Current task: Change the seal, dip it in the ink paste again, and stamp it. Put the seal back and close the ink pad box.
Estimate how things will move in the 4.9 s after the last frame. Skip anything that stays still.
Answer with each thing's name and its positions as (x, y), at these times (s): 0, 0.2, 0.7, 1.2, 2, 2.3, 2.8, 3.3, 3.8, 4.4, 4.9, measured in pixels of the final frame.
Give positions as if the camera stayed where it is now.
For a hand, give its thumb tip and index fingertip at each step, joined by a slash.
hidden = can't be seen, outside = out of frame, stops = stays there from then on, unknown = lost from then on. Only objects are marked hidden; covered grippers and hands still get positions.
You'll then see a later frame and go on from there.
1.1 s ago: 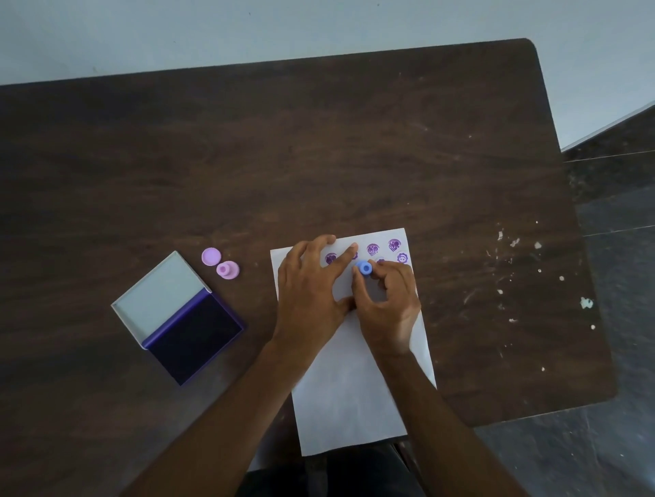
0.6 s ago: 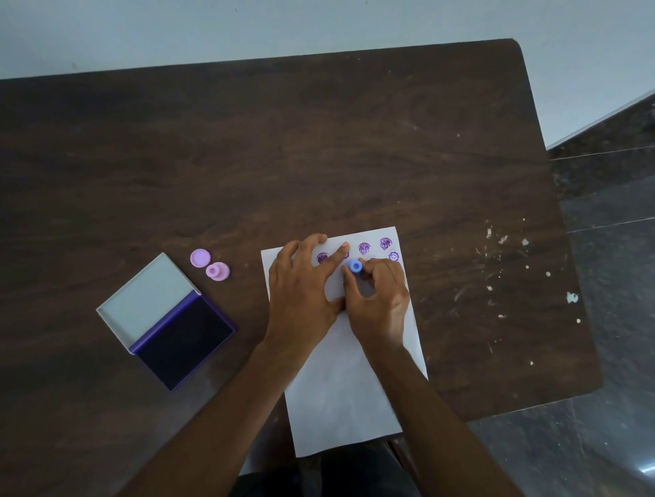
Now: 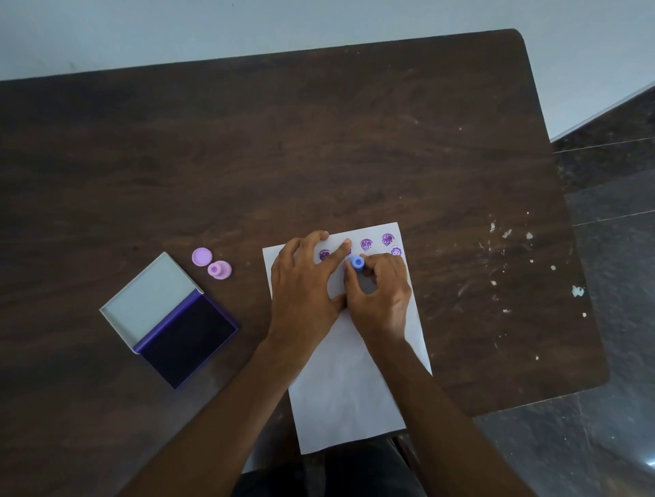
small blue stamp: (357, 262) (357, 262) (356, 262) (367, 261) (298, 260) (260, 261) (253, 260) (253, 255) (249, 254) (257, 250) (238, 263)
round pink stamp cap: (202, 257) (202, 257) (202, 257) (202, 257) (202, 257) (202, 257) (202, 257) (195, 255) (195, 276) (201, 274) (211, 272)
left hand: (357, 287)/(338, 238) (357, 286)/(336, 236) (359, 284)/(341, 236) (361, 287)/(341, 237) (233, 293)/(222, 276) (209, 285)/(201, 275) (177, 257)/(185, 236) (206, 256)/(199, 249) (187, 258)/(205, 245) (174, 268)/(206, 246) (210, 280)/(208, 249)
right hand: (344, 268)/(360, 262) (344, 268)/(360, 262) (344, 268)/(360, 262) (354, 264)/(370, 258) (304, 260)/(280, 256) (260, 262)/(236, 261) (254, 261)/(239, 259) (252, 258)/(236, 253) (253, 256)/(233, 255) (263, 252)/(244, 248) (255, 256)/(236, 253)

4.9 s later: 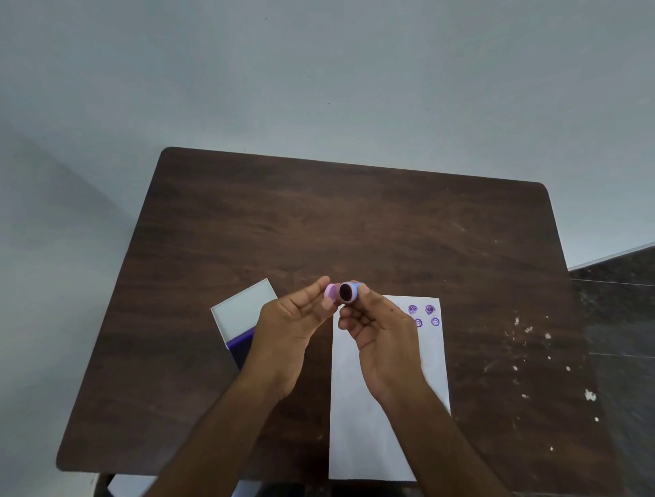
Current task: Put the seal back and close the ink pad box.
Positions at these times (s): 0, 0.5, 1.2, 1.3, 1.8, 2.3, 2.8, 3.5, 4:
small blue stamp: (349, 292) (347, 288) (342, 283) (338, 282) (319, 262) (294, 283) hidden hidden (298, 281)
round pink stamp cap: (333, 293) (335, 288) (334, 283) (331, 283) (311, 267) hidden hidden hidden hidden
left hand: (337, 297)/(329, 280) (340, 299)/(329, 275) (334, 292)/(330, 272) (331, 292)/(325, 272) (263, 285)/(253, 262) (232, 315)/(231, 305) (212, 320)/(215, 315) (202, 313)/(203, 306) (236, 374)/(237, 359)
right hand: (362, 290)/(349, 286) (355, 291)/(347, 281) (353, 280)/(337, 278) (350, 280)/(334, 277) (309, 268)/(322, 254) (296, 285)/(298, 282) (250, 285)/(262, 286) (266, 284)/(267, 281) (279, 352)/(253, 315)

